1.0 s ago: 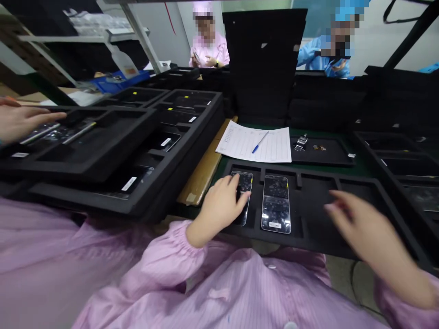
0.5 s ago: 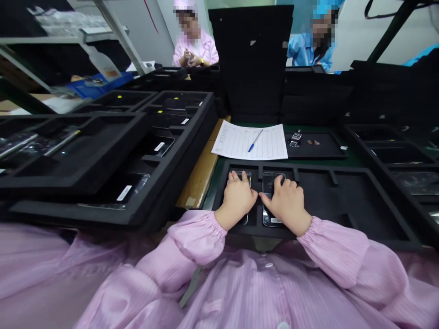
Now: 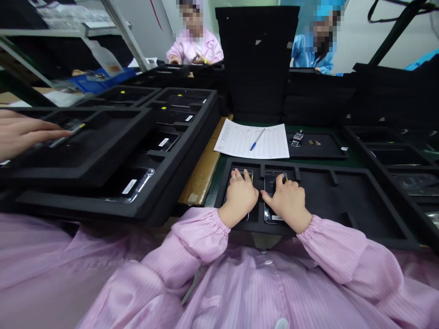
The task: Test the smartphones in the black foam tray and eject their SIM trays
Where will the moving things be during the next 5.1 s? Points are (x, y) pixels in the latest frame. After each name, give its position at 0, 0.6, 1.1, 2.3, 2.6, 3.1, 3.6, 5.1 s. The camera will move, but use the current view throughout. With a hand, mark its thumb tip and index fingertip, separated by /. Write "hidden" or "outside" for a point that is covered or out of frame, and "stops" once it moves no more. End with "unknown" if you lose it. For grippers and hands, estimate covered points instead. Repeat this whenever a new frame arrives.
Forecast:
left hand: (251, 188)/(244, 170) (229, 207)/(239, 202) (227, 190)/(230, 175) (230, 204)/(238, 200) (229, 210)/(240, 209) (218, 205)/(227, 188) (222, 211)/(236, 196) (241, 173)/(243, 170)
right hand: (264, 191)/(283, 176) (288, 213)/(279, 206) (296, 203)/(297, 185) (295, 214)/(286, 202) (298, 221)/(286, 214) (300, 207)/(297, 187) (296, 222)/(285, 211) (329, 141)/(329, 143)

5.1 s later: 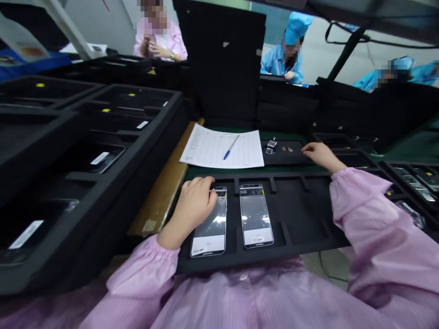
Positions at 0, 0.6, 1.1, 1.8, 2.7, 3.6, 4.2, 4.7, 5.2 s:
smartphone with stickers: (211, 221) (210, 222) (211, 208) (233, 188) (225, 185) (228, 244) stops
smartphone with stickers: (256, 215) (256, 215) (256, 215) (256, 215) (256, 215) (256, 215) (263, 218) (263, 193) (260, 189)
small SIM tray: hidden (293, 150) (280, 150) (269, 220) (259, 225) hidden hidden hidden hidden
small SIM tray: hidden hidden hidden (293, 156) (293, 156) (286, 149) (277, 224) (288, 234) (288, 230)
left hand: (214, 189)/(217, 184) (206, 208)/(212, 193) (209, 206)/(208, 193) (225, 185)/(226, 180) (225, 189)/(216, 173) (243, 204)/(246, 193) (264, 197)/(259, 191) (248, 184)/(250, 183) (257, 185)/(245, 171)
right hand: (301, 149)/(302, 151) (288, 150)/(291, 149) (279, 151)/(282, 152) (272, 227)/(268, 211) (254, 228)/(260, 231) (284, 145)/(286, 147) (279, 226)/(274, 228) (291, 235)/(294, 246) (286, 230)/(285, 235)

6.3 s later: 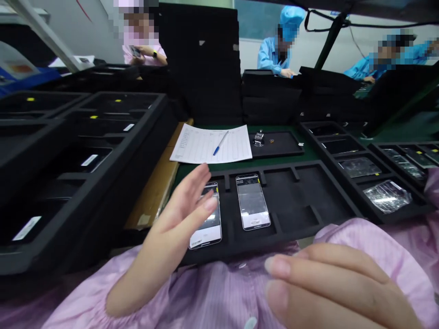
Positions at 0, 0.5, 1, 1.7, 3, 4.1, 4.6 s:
left hand: (214, 198)/(208, 169) (194, 234)/(196, 218) (197, 231)/(195, 212) (185, 215)/(186, 201) (177, 205)/(181, 199) stops

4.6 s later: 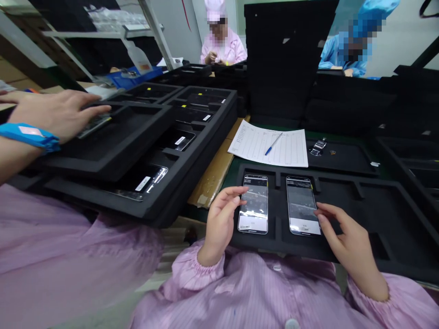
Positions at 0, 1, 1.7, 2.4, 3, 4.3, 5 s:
left hand: (240, 196)/(243, 191) (241, 196)/(244, 190) (240, 196)/(244, 191) (240, 196)/(243, 191) (247, 202)/(252, 193) (249, 205)/(248, 184) (248, 202)/(243, 181)
right hand: (320, 217)/(317, 208) (318, 218)/(310, 215) (319, 218)/(312, 213) (318, 218)/(312, 214) (318, 219)/(311, 215) (318, 217)/(312, 210) (332, 226)/(319, 224)

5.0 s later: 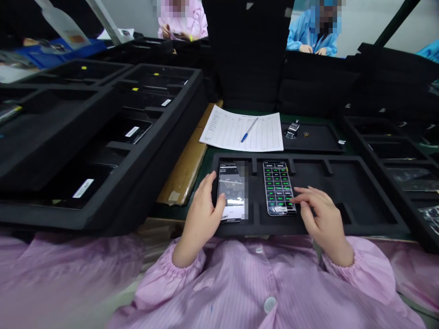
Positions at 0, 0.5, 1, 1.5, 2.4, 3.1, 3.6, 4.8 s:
left hand: (223, 194)/(217, 172) (221, 194)/(217, 174) (228, 201)/(232, 193) (229, 241)/(243, 222) (218, 196)/(215, 178) stops
right hand: (304, 205)/(293, 205) (312, 207)/(302, 199) (301, 201)/(297, 187) (301, 201)/(297, 190) (300, 202)/(294, 195) (299, 202)/(293, 196) stops

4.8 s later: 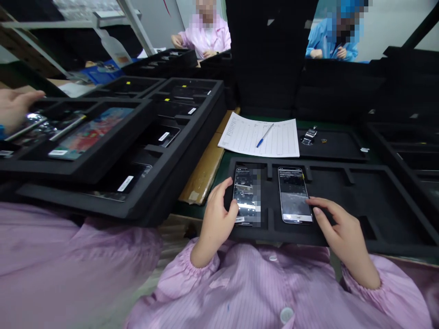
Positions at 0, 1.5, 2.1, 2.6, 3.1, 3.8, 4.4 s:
smartphone with stickers: (248, 196) (247, 196) (250, 196) (239, 185) (247, 195) stops
smartphone with stickers: (294, 195) (294, 195) (294, 195) (294, 195) (294, 195) (302, 187) (286, 159)
small SIM tray: hidden hidden hidden (269, 224) (323, 206) hidden hidden
left hand: (233, 199)/(232, 180) (241, 172)/(245, 171) (253, 203)/(252, 177) (247, 196)/(224, 169) (247, 192)/(242, 166) (305, 195)/(296, 176) (295, 176)/(273, 159)
right hand: (315, 210)/(307, 204) (315, 212)/(307, 206) (314, 214)/(307, 205) (265, 226)/(269, 237) (325, 209)/(318, 219) (341, 225)/(344, 235) (326, 219)/(328, 231)

